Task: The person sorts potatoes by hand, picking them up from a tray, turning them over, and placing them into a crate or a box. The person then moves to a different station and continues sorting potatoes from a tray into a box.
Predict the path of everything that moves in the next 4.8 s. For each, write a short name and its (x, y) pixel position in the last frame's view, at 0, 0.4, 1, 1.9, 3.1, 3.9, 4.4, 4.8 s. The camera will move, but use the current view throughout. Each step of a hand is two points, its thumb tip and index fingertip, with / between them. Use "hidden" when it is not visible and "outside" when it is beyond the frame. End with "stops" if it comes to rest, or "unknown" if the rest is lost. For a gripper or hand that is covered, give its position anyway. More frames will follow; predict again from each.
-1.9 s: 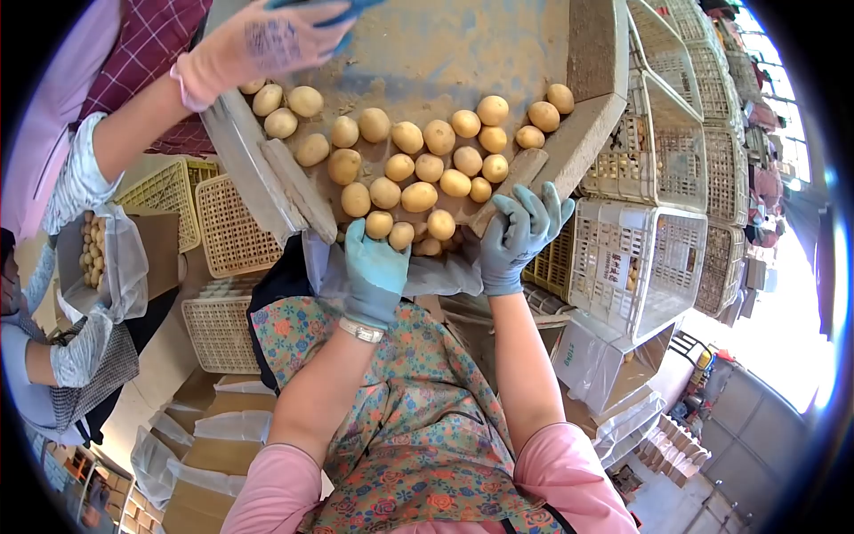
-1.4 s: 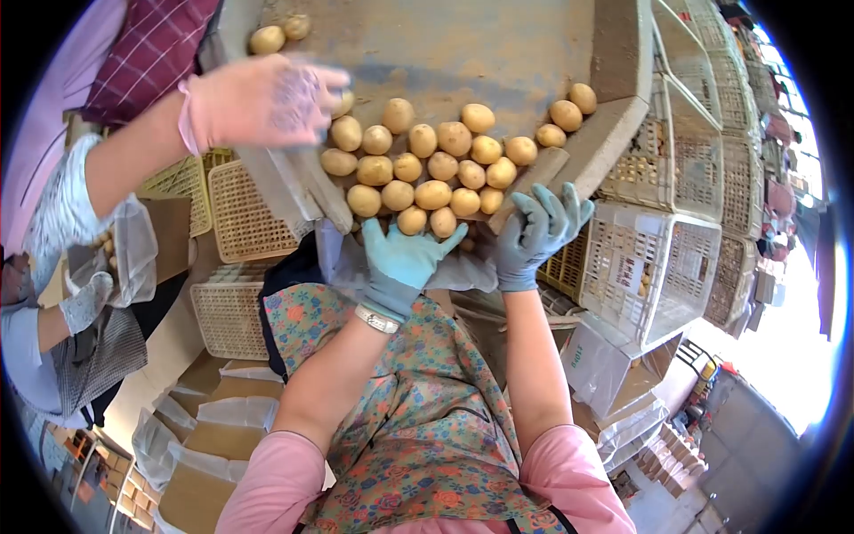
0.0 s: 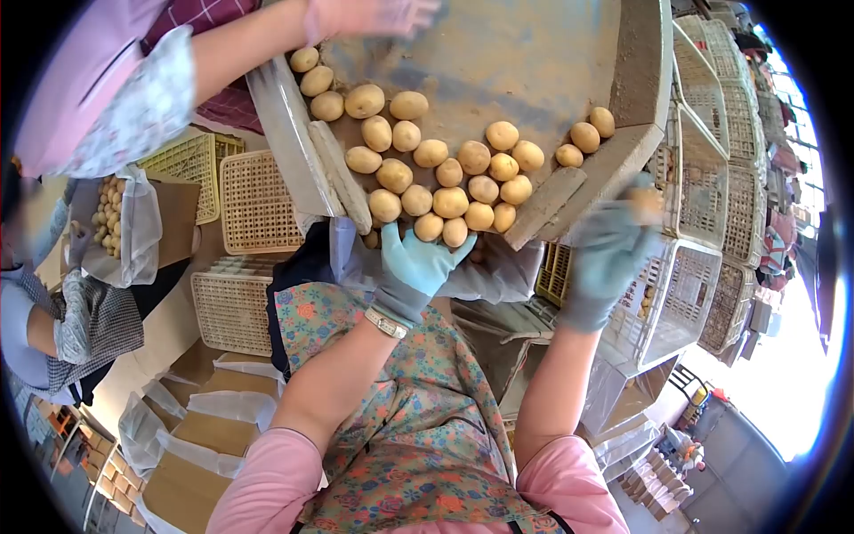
round tan potato: hidden hidden hidden hidden (483, 235) (492, 275) (474, 285) (469, 321)
left hand: (391, 209)/(435, 191) (372, 228)/(396, 192) (384, 213)/(419, 190) (386, 210)/(429, 189) (383, 213)/(437, 196) (392, 217)/(439, 195) (388, 217)/(442, 199) (393, 209)/(435, 187)
right hand: (652, 226)/(641, 191) (356, 233)/(366, 167) (550, 207)/(560, 183) (550, 214)/(546, 198) (514, 242)/(481, 216) (518, 259)/(478, 253) (500, 270)/(474, 259) (479, 292)/(459, 309)

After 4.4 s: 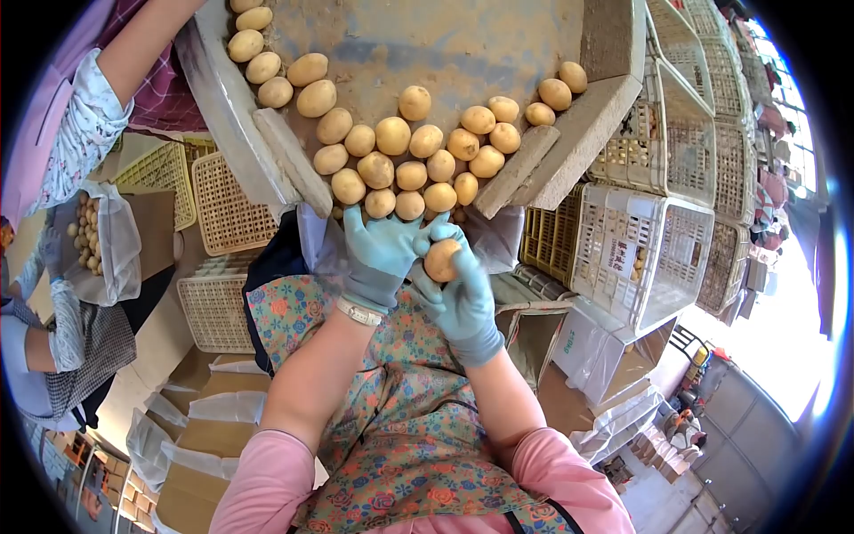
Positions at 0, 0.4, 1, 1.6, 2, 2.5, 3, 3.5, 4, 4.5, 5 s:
round tan potato: (443, 260) (445, 298) hidden hidden hidden hidden hidden hidden hidden hidden hidden
small oval yellow potato: (539, 115) (539, 115) (539, 115) (539, 115) (539, 115) (512, 107) (395, 229) (390, 250) (389, 266) (391, 268) (394, 278)
left hand: (350, 197)/(406, 172) (355, 189)/(397, 161) (358, 187)/(400, 160) (359, 186)/(401, 159) (358, 190)/(399, 162) (356, 188)/(399, 160) (367, 207)/(387, 209) (407, 99)/(438, 140) (445, 138)/(461, 142) (422, 243)/(437, 235) (418, 247)/(438, 236)
right hand: (470, 241)/(440, 232) (453, 267)/(433, 287) (520, 318)/(517, 303) (483, 105)/(499, 60) (593, 75)/(589, 63) (518, 127)/(528, 103) (392, 253)/(390, 198) (408, 259)/(384, 229) (404, 269)/(380, 252) (402, 275)/(378, 253) (414, 299)/(381, 263)

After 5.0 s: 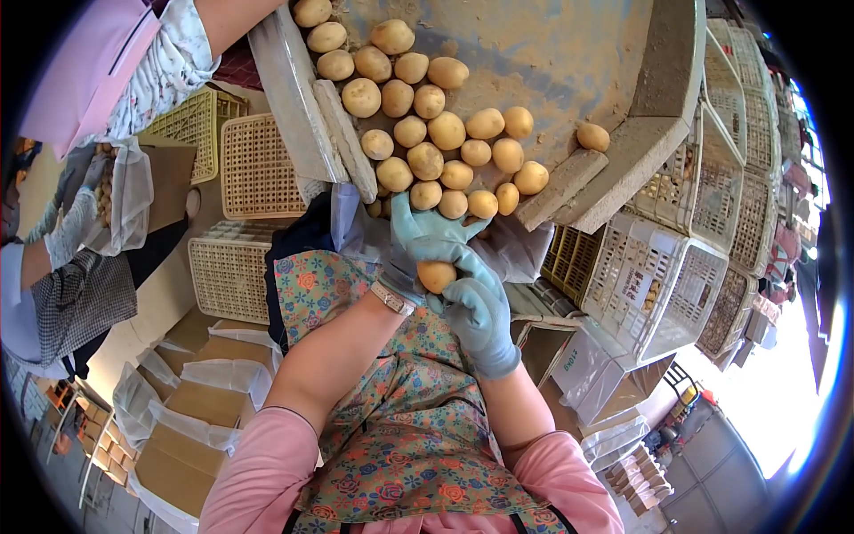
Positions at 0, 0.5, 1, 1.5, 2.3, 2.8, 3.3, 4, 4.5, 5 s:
small oval yellow potato: (436, 275) (437, 278) (432, 280) (431, 285) (489, 272) (549, 349) hidden hidden hidden hidden
left hand: (451, 245)/(472, 238) (452, 236)/(479, 227) (455, 245)/(486, 236) (369, 170)/(420, 160) (405, 179)/(451, 160) (406, 179)/(452, 158) (399, 182)/(440, 163) (405, 177)/(450, 158) (394, 180)/(426, 162) (393, 167)/(440, 149)
right hand: (451, 298)/(424, 258) (444, 295)/(430, 252) (466, 266)/(416, 254) (455, 295)/(416, 265) (503, 262)/(470, 258) (553, 348)/(546, 346) (400, 160)/(402, 111) (593, 174)/(593, 150) (591, 171)/(593, 148) (458, 214)/(482, 171)

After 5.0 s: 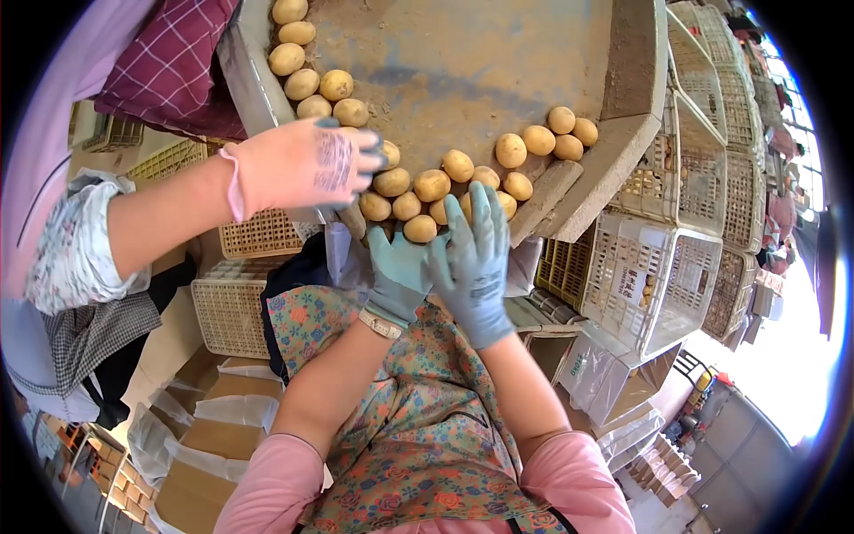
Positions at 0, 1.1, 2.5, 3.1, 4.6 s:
left hand: (374, 202)/(418, 179) (380, 208)/(425, 186) (382, 210)/(432, 188) (397, 197)/(430, 189) (416, 194)/(445, 195)
right hand: (439, 241)/(456, 198) (642, 375)/(655, 363) (547, 162)/(547, 147) (555, 166)/(555, 162) (387, 232)/(382, 222)

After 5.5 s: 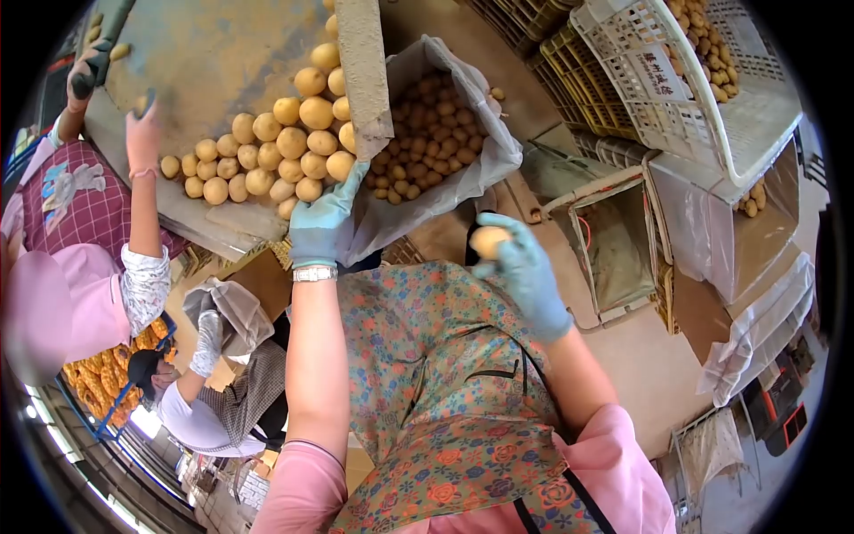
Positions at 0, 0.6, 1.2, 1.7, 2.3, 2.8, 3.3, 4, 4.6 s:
oblong yellow potato: hidden hidden hidden hidden hidden hidden hidden (421, 246) (418, 355)
left hand: (305, 177)/(335, 155) (310, 173)/(345, 156) (311, 173)/(347, 156) (305, 177)/(339, 157) (344, 192)/(345, 183) (343, 196)/(335, 191) (337, 199)/(337, 184) (306, 172)/(336, 150) (305, 166)/(340, 144)
right hand: (494, 244)/(483, 224) (560, 248)/(556, 229) (476, 256)/(476, 234) (399, 160)/(412, 148) (381, 166)/(389, 156) (424, 148)/(430, 141) (429, 171)/(436, 164) (435, 270)/(408, 213) (431, 399)/(401, 308)

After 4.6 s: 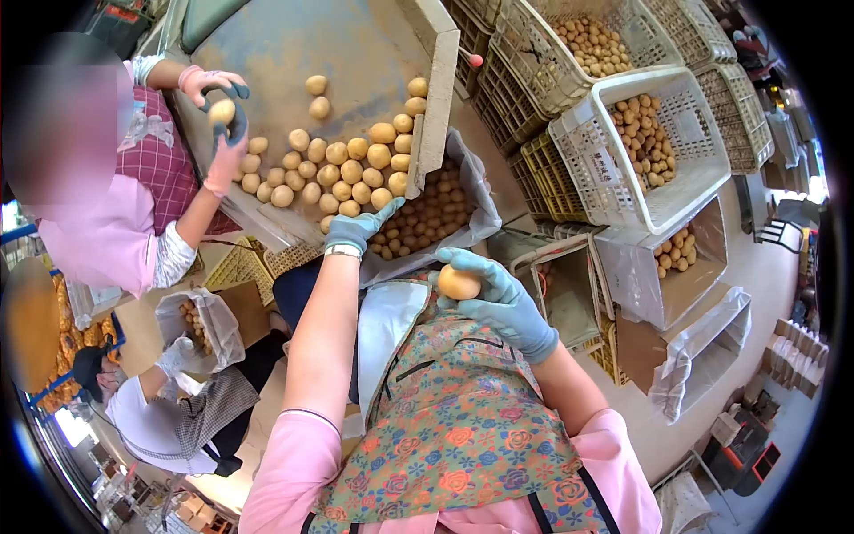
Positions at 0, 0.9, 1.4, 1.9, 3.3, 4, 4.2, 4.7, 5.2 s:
oblong yellow potato: (459, 282) (453, 295) (557, 295) hidden hidden hidden hidden hidden hidden
oval tan potato: hidden hidden hidden hidden hidden (325, 198) (329, 204) (320, 221) (325, 235)
left hand: (346, 197)/(375, 189) (342, 198)/(365, 186) (341, 192)/(364, 177) (388, 197)/(367, 186) (365, 211)/(369, 182) (330, 229)/(351, 203) (332, 228)/(351, 203) (339, 222)/(350, 202) (335, 212)/(366, 194)
right hand: (464, 311)/(452, 255) (469, 270)/(428, 275) (561, 297)/(553, 298) (450, 153)/(444, 131) (402, 144)/(394, 130) (338, 212)/(324, 194) (339, 212)/(325, 193) (320, 240)/(314, 203) (329, 255)/(317, 218)

